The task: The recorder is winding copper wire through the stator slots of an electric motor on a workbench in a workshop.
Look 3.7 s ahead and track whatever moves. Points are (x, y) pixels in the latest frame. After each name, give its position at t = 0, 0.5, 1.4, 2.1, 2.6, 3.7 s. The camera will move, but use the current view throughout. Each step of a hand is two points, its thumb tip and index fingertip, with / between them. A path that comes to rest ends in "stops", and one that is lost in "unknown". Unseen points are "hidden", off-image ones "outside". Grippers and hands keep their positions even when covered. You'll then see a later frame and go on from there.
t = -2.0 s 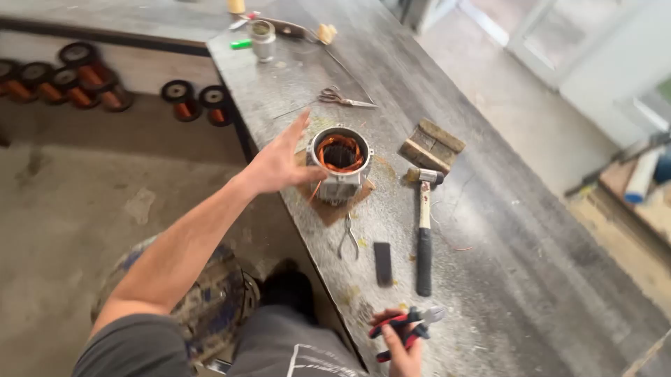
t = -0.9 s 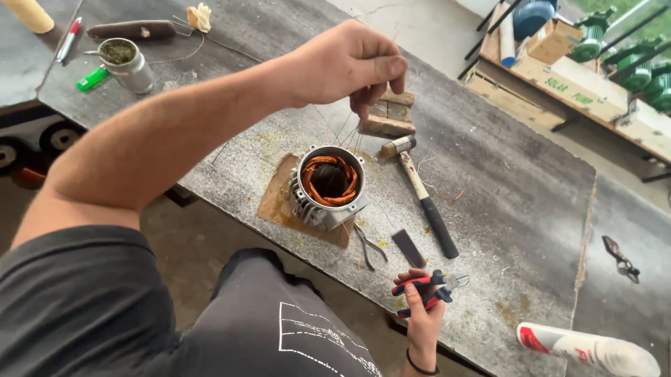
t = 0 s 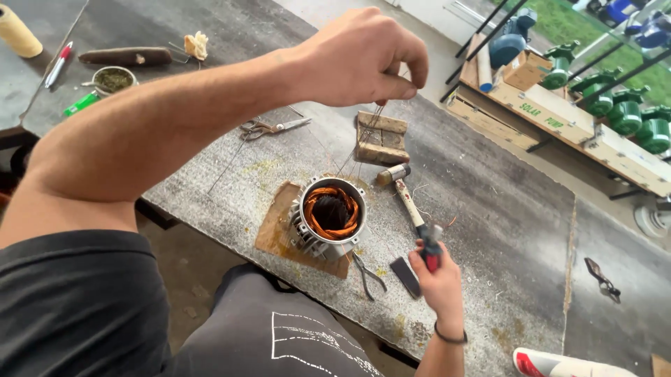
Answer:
red and black cutting pliers: (431, 249) (394, 243) stops
bunch of copper wire leads: (365, 136) (362, 152) (358, 176) (366, 181) (343, 225) (356, 273)
left hand: (412, 93)/(411, 85) (278, 170)/(294, 156) (353, 150)/(358, 159) (356, 180)/(364, 187) (354, 78)/(372, 95) (344, 247)/(364, 189)
right hand: (416, 251)/(422, 241) (384, 254)/(404, 247) (409, 193)/(389, 196) (670, 194)/(601, 189) (354, 203)/(347, 200) (483, 326)/(459, 331)

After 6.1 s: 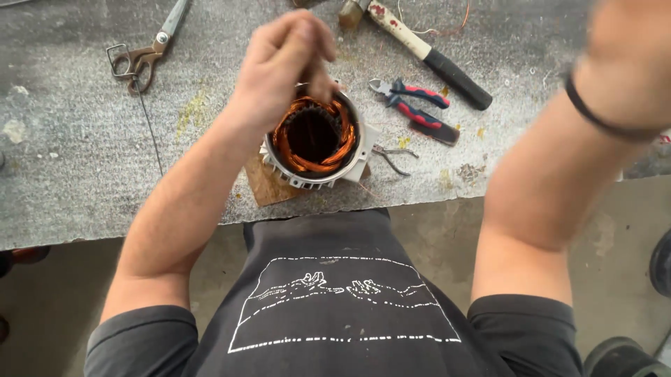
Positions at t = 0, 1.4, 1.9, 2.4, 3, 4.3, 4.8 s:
bunch of copper wire leads: (330, 73) (309, 48) (302, 69) (405, 117) (295, 76) (327, 83) (280, 91)
left hand: (313, 32)/(330, 58) outside/(227, 18) (324, 7)/(321, 5) (372, 135)/(401, 93) (267, 6)/(295, 47) outside/(368, 17) (260, 48)/(281, 45)
right hand: outside/(641, 4) (409, 143)/(403, 137) (348, 192)/(353, 178) (403, 211)/(412, 207) (431, 205)/(428, 210) (365, 192)/(369, 185) (381, 224)/(386, 221)

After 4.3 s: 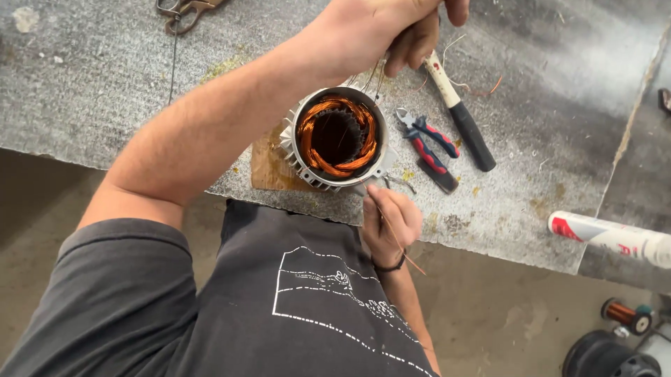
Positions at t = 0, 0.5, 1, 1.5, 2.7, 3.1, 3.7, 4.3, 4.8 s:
bunch of copper wire leads: (375, 75) (327, 65) (320, 55) (347, 50) (336, 57) (297, 33) (327, 72) (347, 99) (350, 78)
left hand: outside/(446, 26) (335, 12)/(352, 19) (347, 132)/(366, 77) (305, 116)/(318, 79) (340, 27)/(340, 21) outside outside (340, 113)/(352, 95) (357, 82)/(360, 73)
right hand: (367, 194)/(374, 189) (365, 231)/(370, 230) (356, 232)/(360, 229) (364, 236)/(367, 232) (357, 237)/(360, 234) (356, 239)/(360, 236) (358, 244)/(361, 243) stops

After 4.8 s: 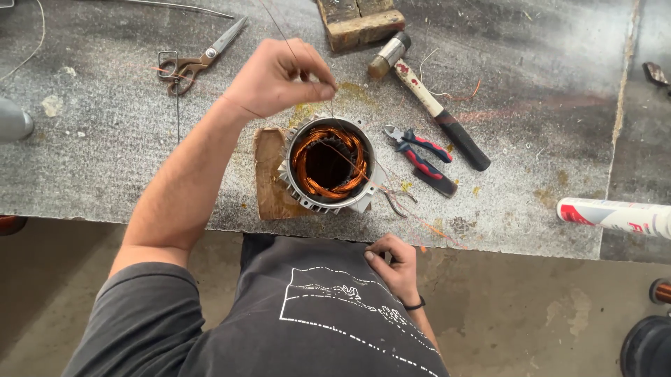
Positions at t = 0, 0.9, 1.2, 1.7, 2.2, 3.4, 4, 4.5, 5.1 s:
motor stator with copper windings: (329, 163) (329, 163) (329, 163) (329, 163) (360, 161) (344, 153) (335, 156) (329, 153) (334, 151)
bunch of copper wire leads: (330, 96) (311, 92) (411, 227) (432, 223) (441, 212) stops
left hand: (332, 97)/(333, 89) (321, 77)/(323, 69) (302, 112)/(302, 89) (278, 144)/(280, 129) (305, 173)/(332, 118) (295, 177)/(315, 105) (310, 201)/(291, 124) (302, 202)/(280, 136) (283, 239)/(276, 192)
right hand: (368, 254)/(371, 252) (368, 252)/(371, 249) (386, 256)/(386, 246) (428, 226)/(436, 221) (372, 216)/(400, 194) (393, 249)/(399, 245) (342, 217)/(371, 171) (349, 223)/(354, 192) (344, 212)/(338, 182)

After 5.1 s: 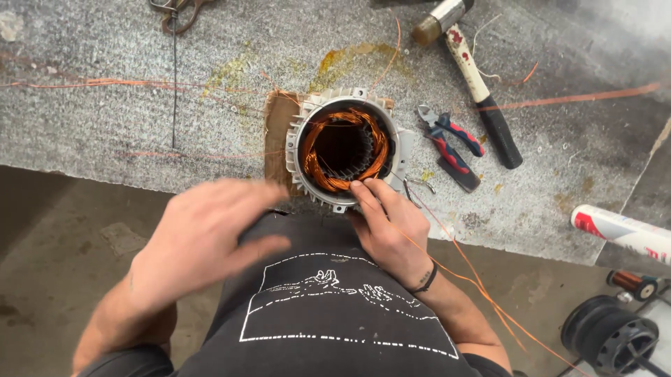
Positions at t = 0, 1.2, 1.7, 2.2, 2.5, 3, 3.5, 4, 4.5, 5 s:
bunch of copper wire leads: (461, 262) (461, 262) (461, 262) (551, 95) (541, 199) (504, 137) (501, 154) (487, 131) (468, 147) (497, 155)
left hand: (286, 244)/(283, 191) (235, 130)/(186, 67) unknown
right hand: (354, 212)/(355, 183) (355, 215)/(363, 195) (363, 235)/(377, 211) (529, 100)/(511, 90) (595, 212)/(545, 191) (435, 196)/(462, 178) (485, 193)/(488, 196) (468, 150)/(482, 145) (481, 147)/(491, 139) (522, 151)/(531, 150)

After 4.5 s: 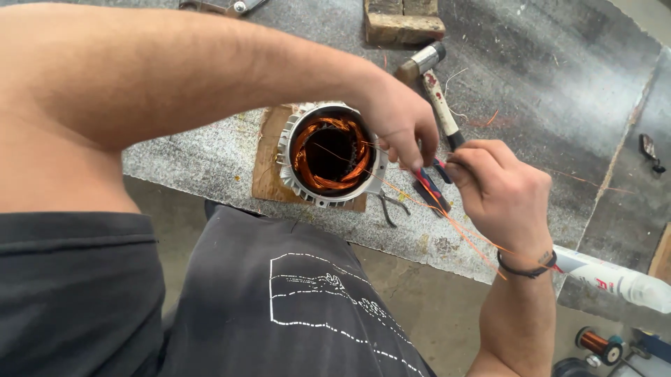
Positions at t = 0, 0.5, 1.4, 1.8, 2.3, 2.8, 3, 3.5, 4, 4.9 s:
bunch of copper wire leads: (438, 165) (462, 172) (462, 173) (462, 172) (453, 170) (457, 175) (458, 173) (455, 182) (454, 170) (460, 171)
left hand: (417, 169)/(419, 166) (430, 177)/(417, 184) (436, 180)/(427, 185) (441, 178)/(423, 184) (443, 175)/(427, 185) (443, 179)/(426, 187) (438, 179)/(422, 187) (438, 182)/(438, 191) (436, 179)/(423, 186) (441, 181)/(422, 186)
right hand: (448, 166)/(456, 159) (482, 170)/(489, 169) (482, 168)/(490, 171) (486, 159)/(498, 160) (471, 195)/(503, 197) (473, 175)/(464, 172) (475, 173)/(469, 170) (463, 184)/(454, 182) (472, 176)/(463, 162) (482, 173)/(467, 166)

